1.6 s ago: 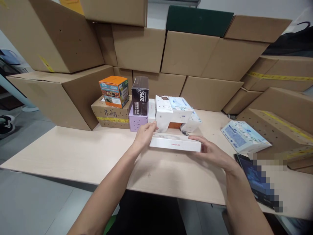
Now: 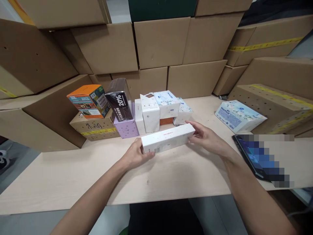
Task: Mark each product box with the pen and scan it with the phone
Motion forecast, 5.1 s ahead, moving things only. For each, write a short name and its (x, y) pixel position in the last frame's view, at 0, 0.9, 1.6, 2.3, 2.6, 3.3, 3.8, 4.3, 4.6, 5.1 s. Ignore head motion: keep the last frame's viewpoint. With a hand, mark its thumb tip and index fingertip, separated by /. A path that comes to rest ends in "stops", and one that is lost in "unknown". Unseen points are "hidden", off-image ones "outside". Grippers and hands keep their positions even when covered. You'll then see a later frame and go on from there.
white power bank box: (168, 139) (158, 149) (160, 146) (161, 146) (161, 146) (162, 147) (161, 151) (161, 151) (150, 131) (143, 124)
black and clear pen: hidden (186, 134) (218, 160) (220, 164) (217, 162) (213, 135) (197, 141) (193, 142) stops
black phone: (258, 159) (258, 159) (258, 159) (258, 159) (258, 159) (258, 159) (258, 159) (252, 155) (249, 157) (196, 143)
left hand: (155, 153)/(154, 138) (156, 157)/(153, 141) (156, 152)/(154, 139) (157, 151)/(156, 140) (157, 151)/(156, 140) (156, 152)/(156, 141) (157, 156)/(158, 145) (155, 157)/(152, 141) (147, 140)/(139, 127) (141, 131)/(132, 121)
right hand: (189, 137)/(184, 122) (192, 137)/(190, 140) (190, 144)/(187, 139) (187, 146)/(185, 146) (185, 146)/(184, 145) (202, 126)/(198, 121) (201, 136)/(195, 132) (240, 159)/(266, 153) (243, 161)/(267, 156) (192, 159)/(212, 137)

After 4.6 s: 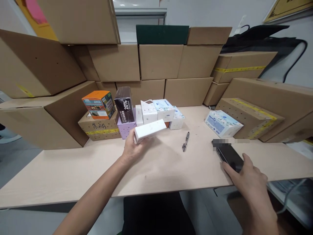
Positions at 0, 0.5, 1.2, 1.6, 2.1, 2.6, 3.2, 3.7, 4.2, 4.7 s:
white power bank box: (150, 131) (143, 125) (136, 125) (136, 125) (136, 125) (136, 125) (136, 125) (144, 124) (149, 129) (197, 125)
black phone: (230, 156) (186, 141) (162, 134) (157, 138) (153, 135) (152, 135) (166, 134) (225, 152) stops
left hand: (147, 139)/(140, 128) (141, 132)/(134, 123) (149, 130)/(163, 128) (147, 134)/(158, 131) (143, 131)/(154, 128) (142, 131)/(153, 127) (144, 133)/(140, 124) (141, 132)/(132, 121) (143, 125)/(138, 124) (152, 131)/(156, 131)
right hand: (225, 159)/(244, 155) (183, 154)/(199, 137) (160, 150)/(178, 134) (154, 152)/(172, 137) (150, 150)/(168, 134) (150, 150)/(167, 133) (160, 150)/(183, 135) (217, 157)/(240, 149) (208, 156)/(218, 145) (207, 145)/(204, 142)

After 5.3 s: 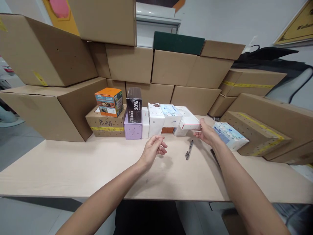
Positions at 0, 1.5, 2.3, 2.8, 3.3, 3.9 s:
blue and white tissue pack: (231, 136) (168, 150) (167, 146) (168, 144) (167, 144) (160, 138)
left hand: (162, 136)/(163, 139) (154, 133)/(147, 143) (153, 133)/(148, 144) (152, 128)/(151, 137) (155, 151)/(155, 142) (156, 141)/(152, 122)
right hand: (201, 117)/(194, 123) (184, 141)/(180, 138) (180, 143)/(177, 138) (185, 141)/(180, 141) (178, 147)/(175, 136) (189, 145)/(184, 143)

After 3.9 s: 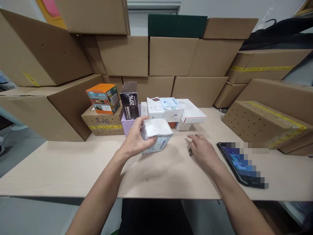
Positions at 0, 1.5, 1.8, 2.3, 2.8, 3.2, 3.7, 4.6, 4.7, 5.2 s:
black and clear pen: (192, 147) (198, 132) (198, 131) (217, 131) (193, 151) stops
black phone: (242, 164) (242, 164) (242, 164) (242, 164) (242, 164) (236, 160) (224, 157) (193, 142) (192, 141) (189, 138)
blue and white tissue pack: (157, 135) (170, 138) (170, 138) (171, 137) (168, 136) (168, 136) (158, 139) stops
left hand: (155, 138)/(150, 118) (174, 152)/(165, 124) (174, 152)/(165, 124) (173, 152)/(163, 123) (169, 148)/(162, 124) (168, 145)/(152, 118) (183, 186)/(181, 182) (173, 131)/(188, 133) (171, 130)/(186, 133) (167, 130)/(180, 130)
right hand: (192, 141)/(188, 138) (183, 129)/(180, 133) (182, 129)/(179, 134) (202, 122)/(197, 125) (201, 152)/(190, 147) (224, 161)/(249, 150) (221, 163)/(240, 155) (187, 158)/(216, 135) (185, 156)/(214, 132) (183, 153)/(206, 128)

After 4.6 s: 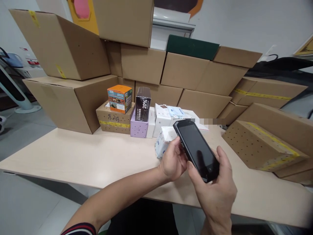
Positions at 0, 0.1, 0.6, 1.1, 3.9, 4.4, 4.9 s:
black phone: (197, 149) (194, 148) (189, 146) (193, 148) (223, 176) stops
dotted cardboard box with yellow tape: (262, 146) (262, 146) (262, 146) (262, 146) hidden hidden (188, 144)
left hand: (181, 136)/(194, 140) (179, 135)/(192, 140) (175, 135)/(187, 137) (178, 135)/(192, 140) unknown
right hand: (190, 162)/(220, 146) (189, 160)/(218, 143) (187, 158)/(211, 138) (189, 158)/(215, 140) unknown

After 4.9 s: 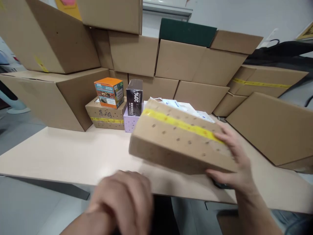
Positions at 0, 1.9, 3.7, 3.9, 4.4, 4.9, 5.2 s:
black and clear pen: hidden hidden (192, 147) (209, 150) (220, 154) (190, 145) (188, 145)
dotted cardboard box with yellow tape: (181, 138) (158, 145) (158, 142) stops
left hand: (99, 192)/(125, 209) (120, 157)/(124, 142) (135, 176)/(143, 173) (150, 164)/(159, 161) (155, 156)/(158, 146) stops
right hand: (202, 166)/(214, 135) (192, 166)/(186, 152) (191, 151)/(187, 149) (208, 151)/(209, 146) (196, 142)/(197, 138) (172, 138)/(169, 141) (170, 138)/(167, 142)

